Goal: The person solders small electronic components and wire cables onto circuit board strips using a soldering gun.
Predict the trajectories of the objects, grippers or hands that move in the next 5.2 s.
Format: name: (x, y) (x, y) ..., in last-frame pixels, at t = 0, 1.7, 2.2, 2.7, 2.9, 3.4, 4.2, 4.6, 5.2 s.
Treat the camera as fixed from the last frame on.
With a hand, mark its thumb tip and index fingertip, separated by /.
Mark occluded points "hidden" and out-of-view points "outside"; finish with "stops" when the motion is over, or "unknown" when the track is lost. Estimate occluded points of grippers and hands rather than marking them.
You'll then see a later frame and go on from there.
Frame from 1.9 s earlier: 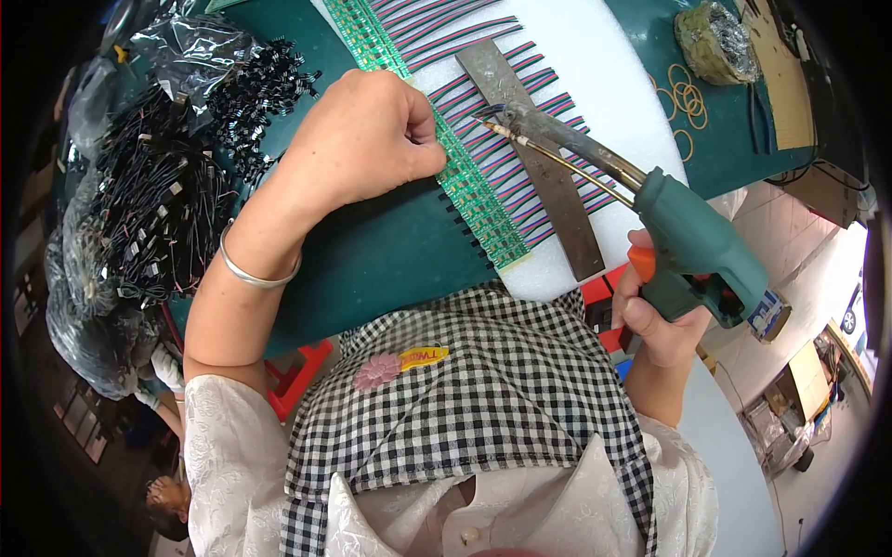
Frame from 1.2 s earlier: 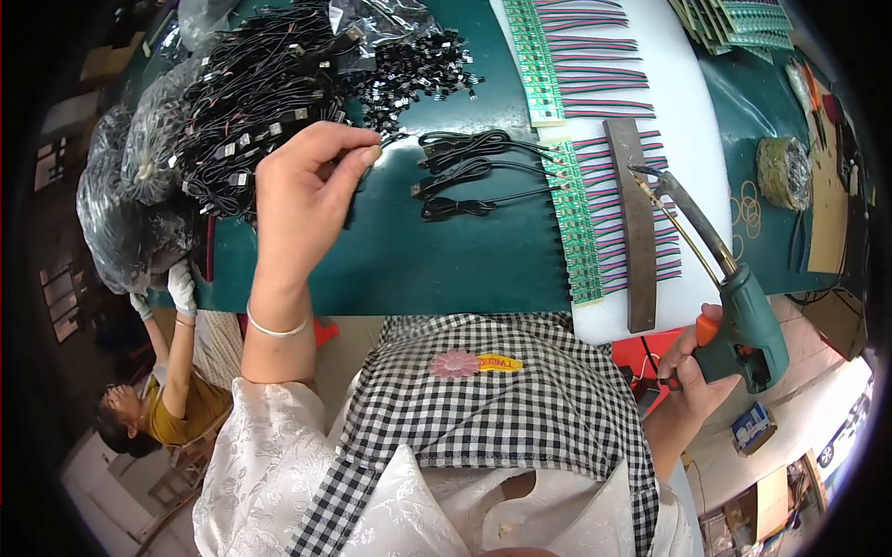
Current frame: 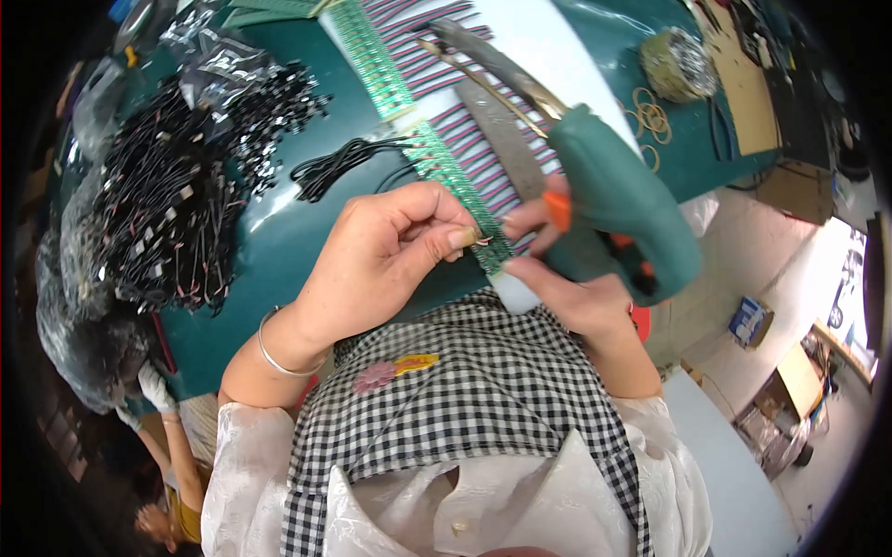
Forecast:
green soldering gun: (602, 181) (590, 201) (683, 183) (654, 252) (647, 251) (598, 188) (567, 161) (577, 171) (652, 229)
bundled black USB cable: (425, 234) (474, 258) (411, 227) (387, 246) (383, 247) (429, 242) (433, 243) (438, 253) (392, 212)
left hand: (464, 229)/(465, 232) (503, 257)/(503, 254) (448, 222)/(444, 223) (441, 181)/(431, 182) (438, 179)/(427, 180) (487, 240)/(479, 238) (489, 240)/(487, 238) (491, 251)/(489, 251) (439, 183)/(434, 182)
right hand: (511, 269)/(543, 172) (541, 246)/(546, 193) (611, 246)/(633, 190) (621, 316)/(630, 253) (611, 319)/(624, 254) (545, 274)/(568, 213) (513, 249)/(535, 213) (521, 250)/(536, 226) (595, 292)/(621, 231)

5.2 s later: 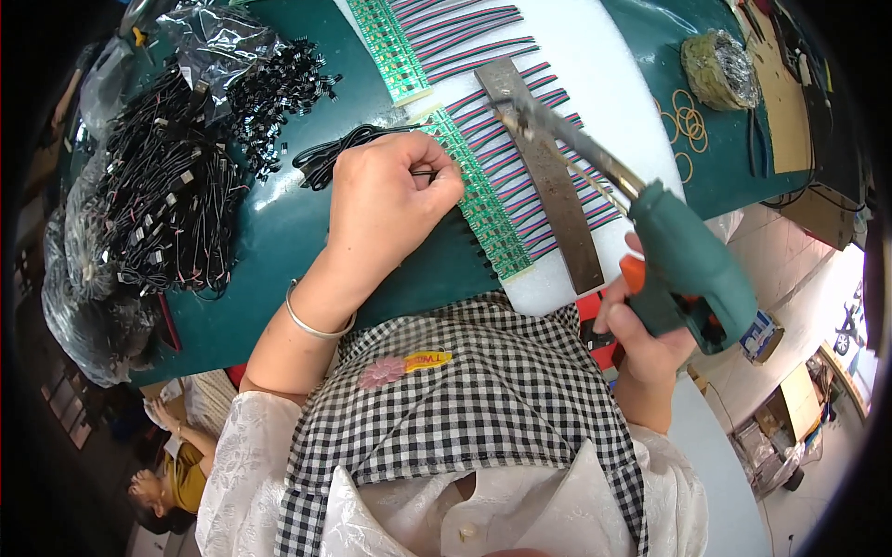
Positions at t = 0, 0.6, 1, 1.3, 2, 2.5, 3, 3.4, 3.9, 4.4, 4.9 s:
green soldering gun: (676, 244) (636, 264) (649, 260) (662, 265) (651, 277) (639, 274) (674, 263) (691, 259) (691, 239) (696, 242) (644, 162)
bundled black USB cable: (397, 202) (399, 203) (397, 205) (396, 207) (392, 204) (392, 204) (394, 203) (378, 214) (367, 216) stops
bundled black USB cable: hidden hidden hidden hidden hidden hidden hidden hidden hidden (207, 208) (481, 263)
right hand: (608, 306)/(642, 240) (589, 324)/(607, 277) (599, 320)/(621, 269) (608, 328)/(627, 269) (603, 335)/(620, 280) (593, 330)/(610, 286) (616, 326)/(637, 259) (630, 326)/(650, 252) (634, 313)/(656, 241) (632, 311)/(657, 238) (545, 260)/(584, 182)

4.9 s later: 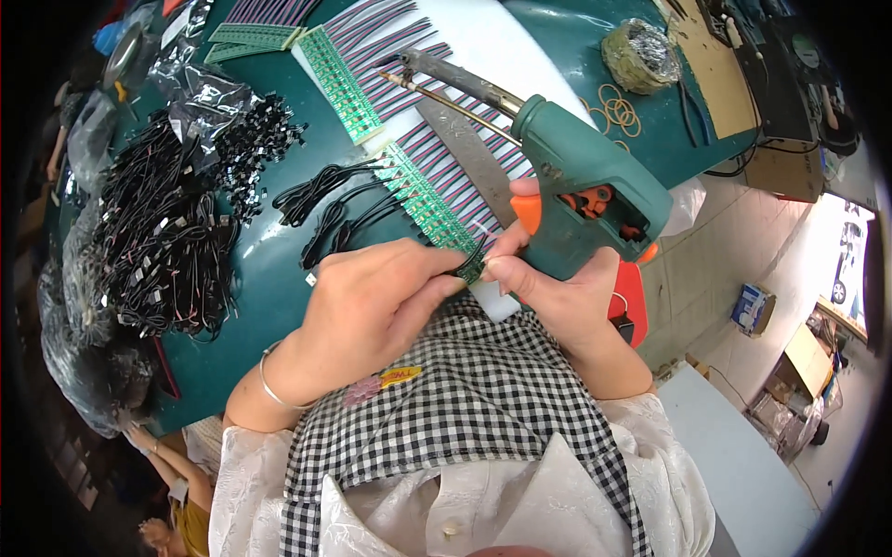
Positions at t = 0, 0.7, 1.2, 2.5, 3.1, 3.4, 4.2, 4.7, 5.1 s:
green soldering gun: (569, 156) (572, 177) (614, 176) (589, 160) (638, 240) (620, 244) (598, 257) (600, 256) (621, 243)
bundled black USB cable: (439, 272) (443, 276) (416, 295) (390, 293) (350, 253) (352, 252) (352, 255) (352, 257) hidden
left hand: (449, 281)/(454, 262) (482, 279)/(483, 248) (470, 288)/(472, 274) (436, 277)/(438, 265) (401, 201)/(403, 193) (403, 206)/(407, 196) (408, 207)/(409, 197) stops
right hand: (496, 260)/(520, 185) (505, 253)/(514, 235) (514, 261)/(554, 190) (517, 251)/(537, 185) (615, 313)/(606, 245) (604, 323)/(598, 252) (575, 332)/(580, 274) (580, 325)/(583, 266) (598, 312)/(596, 255)

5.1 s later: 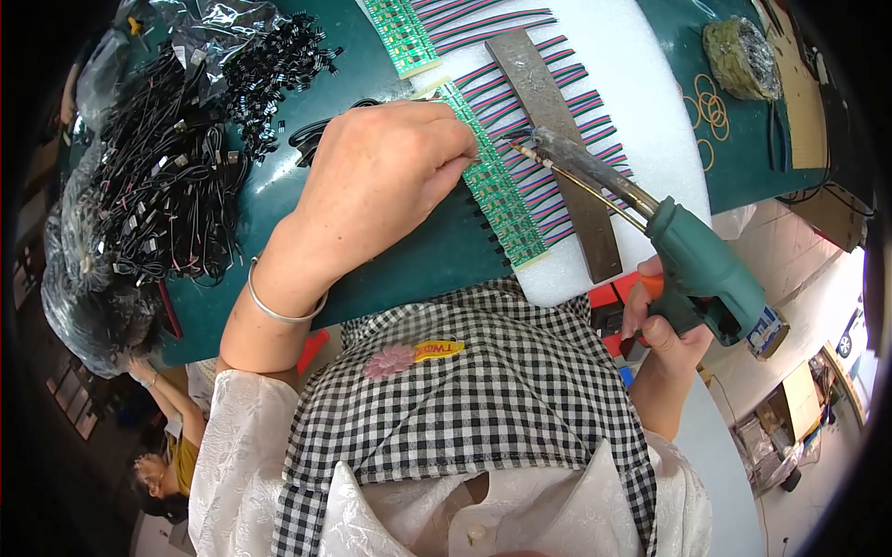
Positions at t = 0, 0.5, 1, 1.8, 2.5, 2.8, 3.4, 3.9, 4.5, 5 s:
green soldering gun: (690, 253) (682, 264) (671, 272) (700, 265) (726, 268) (727, 249) (728, 234) (723, 194) (736, 196) (717, 195)
bundled black USB cable: hidden hidden hidden hidden (395, 210) (363, 218) stops
bundled black USB cable: hidden hidden hidden hidden hidden hidden (177, 99) (175, 189) (383, 150) (427, 157)
left hand: (462, 158)/(463, 147) (462, 158)/(458, 153) (466, 163)/(456, 161) (464, 168)/(445, 174) (422, 200)/(436, 165) (398, 202)/(413, 163) (191, 88)/(177, 70) (210, 178)/(161, 142) (423, 183)/(422, 156) (468, 184)/(473, 172)
right hand: (653, 325)/(658, 256) (642, 336)/(655, 266) (629, 344)/(642, 279) (645, 339)/(662, 263) (670, 336)/(679, 254) (675, 322)/(688, 243) (674, 310)/(688, 232) (642, 280)/(668, 190) (645, 265)/(682, 189) (626, 260)/(670, 186)

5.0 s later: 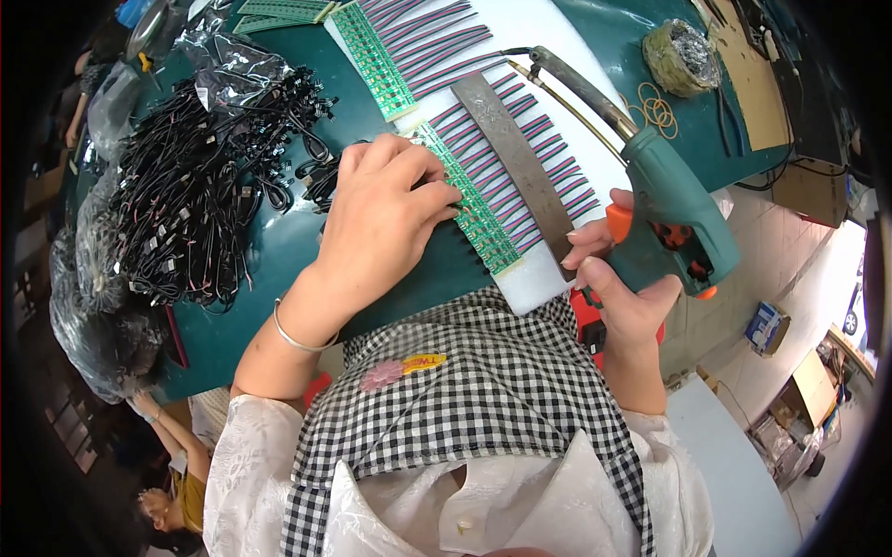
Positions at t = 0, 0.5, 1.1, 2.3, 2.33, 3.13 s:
green soldering gun: (663, 184) (635, 187) (646, 178) (624, 183) (623, 184) (675, 256)
bundled black USB cable: (411, 188) (465, 258) hidden (473, 292) (473, 293) (426, 213)
left hand: (447, 209)/(450, 198) (494, 253)/(501, 240) (531, 287)/(525, 285) (519, 278)/(524, 273) (519, 280)/(523, 275) (444, 203)/(441, 203)
right hand: (589, 255)/(623, 186) (555, 270)/(588, 205) (556, 274)/(586, 190) (560, 273)/(577, 202) (559, 274)/(574, 203) (627, 322)/(634, 256)

